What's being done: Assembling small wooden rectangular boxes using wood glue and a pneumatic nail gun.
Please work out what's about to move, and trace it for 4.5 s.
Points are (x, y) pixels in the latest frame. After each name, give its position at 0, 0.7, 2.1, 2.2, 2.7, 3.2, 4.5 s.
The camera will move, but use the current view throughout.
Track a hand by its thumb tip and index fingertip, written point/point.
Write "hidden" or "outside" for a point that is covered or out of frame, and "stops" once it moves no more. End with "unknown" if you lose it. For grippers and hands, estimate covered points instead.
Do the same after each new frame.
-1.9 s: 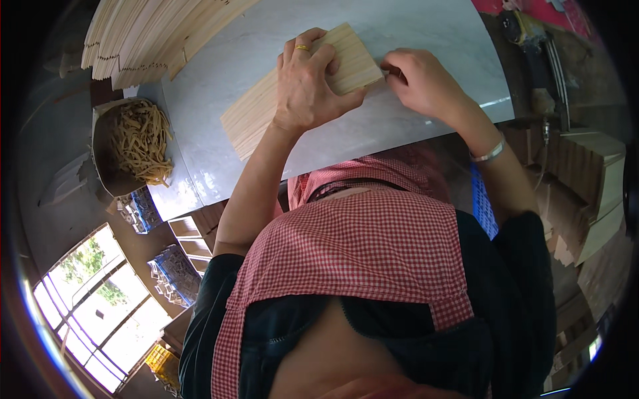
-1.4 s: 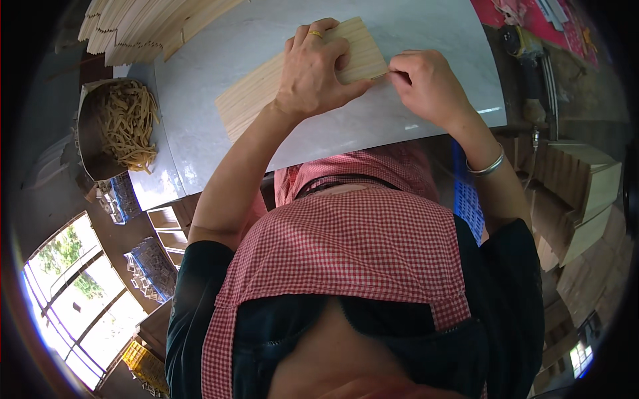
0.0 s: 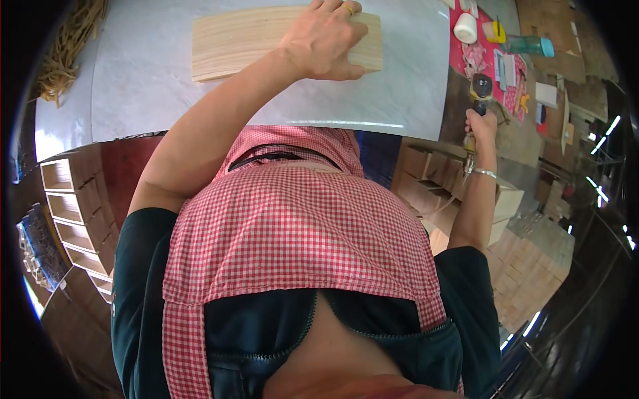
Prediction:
wooden box with base: (285, 44) (287, 44) (287, 45) (288, 46) (287, 49) (286, 49) (319, 30)
yellow pneumatic nail gun: (479, 105) (434, 99) (432, 65) (433, 63) (428, 25) (427, 19) (409, 63)
left hand: (350, 55)/(343, 35) (367, 66)/(357, 41) (371, 66)/(364, 39) (366, 65)/(360, 38) (357, 63)/(355, 40) (358, 67)/(358, 39) (291, 64)/(278, 17)
right hand: (465, 109)/(470, 114) (422, 120)/(426, 120) (425, 90)/(429, 102) (427, 88)/(431, 101) (429, 53)/(436, 68) (427, 47)/(434, 61) (408, 89)/(416, 96)

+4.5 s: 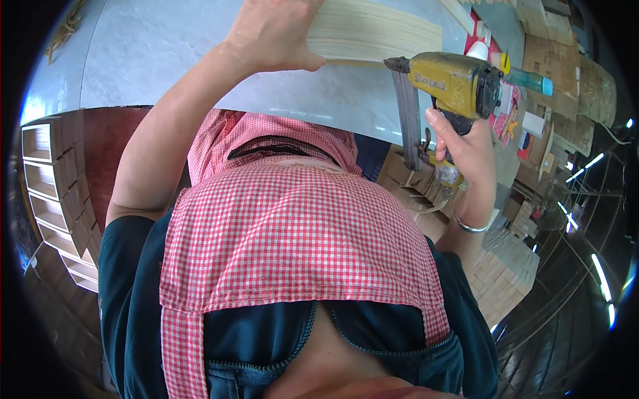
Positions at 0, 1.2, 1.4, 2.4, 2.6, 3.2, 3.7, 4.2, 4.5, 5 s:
wooden box with base: (354, 32) (356, 26) (355, 23) (326, 23) (332, 28) (338, 29) (365, 38) stops
yellow pneumatic nail gun: (447, 96) (395, 91) (392, 94) (394, 37) (400, 16) outside (453, 15) (455, 26) (453, 27) (450, 31)
left hand: (319, 60)/(314, 8) (304, 66)/outside (305, 62)/outside (305, 54)/outside (311, 49)/outside (313, 55)/outside (339, 60)/(341, 17) (357, 58)/(366, 24) stops
right hand: (429, 112)/(432, 118) (365, 122)/(374, 118) (360, 123)/(370, 119) (375, 68)/(385, 77) (382, 42)/(393, 53) (387, 9)/(401, 21) (438, 31)/(446, 47) (441, 43)/(447, 60) (440, 43)/(444, 59) (436, 46)/(437, 62)

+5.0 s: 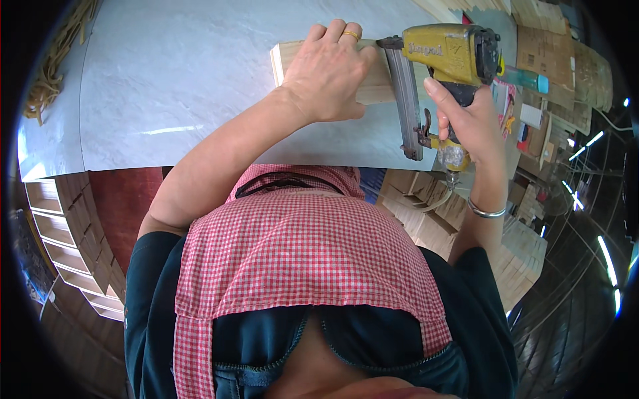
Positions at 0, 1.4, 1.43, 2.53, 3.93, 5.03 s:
wooden box with base: (354, 72) (355, 68) (355, 68) (355, 68) (355, 68) (325, 68)
yellow pneumatic nail gun: (444, 65) (424, 156) (426, 157) (415, 176) (467, 128) (476, 143)
small pink cloth: hidden (454, 92) (457, 98) (461, 148) (482, 96) (482, 96)
left hand: (354, 92)/(357, 58) (413, 192)/(417, 175) (411, 192)/(416, 174) (393, 211)/(411, 186) (349, 129)/(340, 146) (203, 91)/(207, 86)
right hand: (430, 85)/(432, 97) (462, 85)/(464, 83) (465, 90)/(465, 87) (470, 138)/(469, 141) (456, 136)/(467, 135) (404, 97)/(392, 94)

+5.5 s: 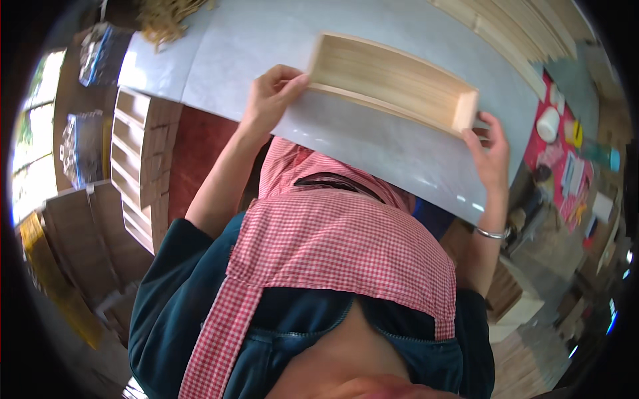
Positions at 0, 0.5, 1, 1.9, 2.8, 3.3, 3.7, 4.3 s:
wooden box with base: (393, 84) (324, 68) (119, 196) (137, 210) (125, 215) stops
notched wooden strip folding into a frame: hidden hidden hidden hidden outside (381, 11) (403, 41) (395, 41)
left hand: (299, 77)/(301, 80) (308, 126)/(306, 110) (145, 204)/(139, 199) (144, 218)/(146, 218) (136, 165)/(151, 160) outside outside (234, 51)/(236, 45)
right hand: (467, 127)/(468, 117) (388, 61)/(402, 65) (235, 115)/(223, 98) (273, 118)/(256, 97) (487, 58)/(492, 44) (487, 107)/(490, 95) (504, 149)/(509, 143) (496, 141)/(490, 126)

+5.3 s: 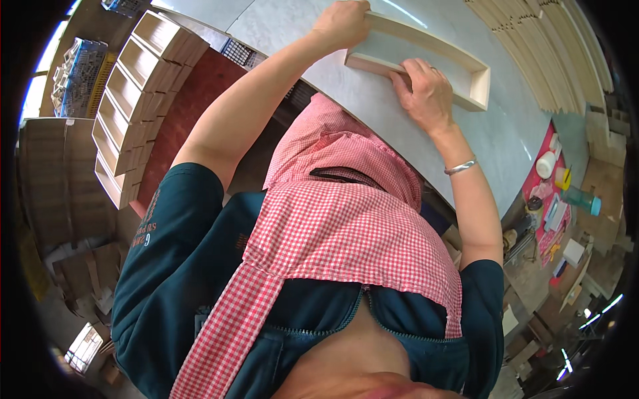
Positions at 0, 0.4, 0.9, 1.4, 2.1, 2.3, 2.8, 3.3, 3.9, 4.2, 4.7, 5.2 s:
notched wooden strip folding into a frame: (419, 62) (421, 62) (423, 64) (423, 63) (427, 61) (421, 83) (419, 92) (429, 86) (426, 81) (426, 82) (428, 82) (431, 86)
tan rubber band: hidden hidden hidden hidden hidden hidden outside (426, 14) (443, 35) (398, 6) (380, 23) (375, 37)
left hand: (369, 24)/(362, 17) (359, 46)/(368, 38) (347, 62)/(375, 15) (346, 59)/(375, 17) (363, 73)/(380, 22) (364, 86)/(378, 33) (364, 95)/(383, 42) (359, 86)/(380, 36) (358, 82)/(376, 29) (358, 82)/(373, 26) (355, 83)/(372, 20) (357, 84)/(379, 24)
right hand: (395, 75)/(404, 70) (398, 73)/(406, 73) (350, 58)/(376, 64) (353, 57)/(371, 55) (373, 71)/(359, 49) outside outside (445, 0)/(446, 0) outside/(456, 1) (410, 0)/outside (402, 23)/(402, 26) (378, 39)/(376, 37)

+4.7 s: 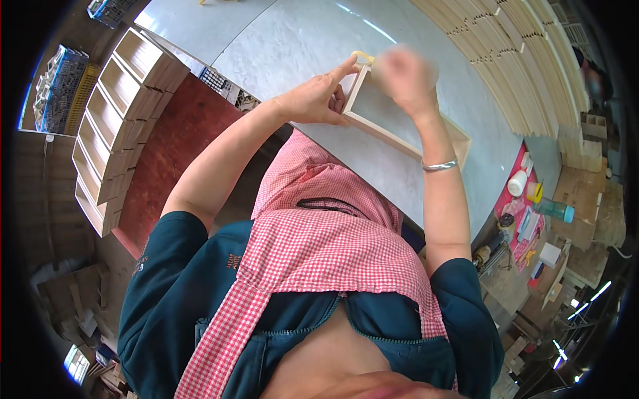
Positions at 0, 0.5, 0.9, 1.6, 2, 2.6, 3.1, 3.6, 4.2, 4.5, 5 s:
small pink cloth: (512, 207) (512, 207) (512, 207) (512, 207) (512, 207) (512, 207) (512, 207) (512, 207) (512, 207) (507, 203) (471, 189)
notched wooden strip folding into a frame: (406, 118) (409, 122) (411, 115) (404, 118) (403, 117) (413, 118) (411, 117) (415, 121) (411, 121) (411, 121) (385, 69)
tan rubber band: (362, 58) (357, 73) (362, 73) (399, 142) (391, 140) (350, 89) (349, 97) (373, 117) (404, 144) (404, 144) (375, 93)
left hand: (336, 121)/(356, 58) (338, 122)/(363, 62) (347, 115)/(362, 64) (335, 118)/(352, 65) (333, 119)/(350, 65) (345, 104)/(352, 77) (346, 91)/(346, 85) (346, 112)/(353, 94) (335, 115)/(339, 88) (370, 145)/(393, 127) (331, 97)/(336, 83)
right hand: (386, 63)/(385, 66) (362, 81)/(360, 78) (347, 121)/(363, 126) (473, 165)/(482, 149) (459, 151)/(462, 142) (346, 112)/(369, 117) (362, 122)/(360, 120) (365, 123)/(363, 104) (476, 174)/(487, 168) (512, 196)/(520, 195) (470, 188)/(481, 179)

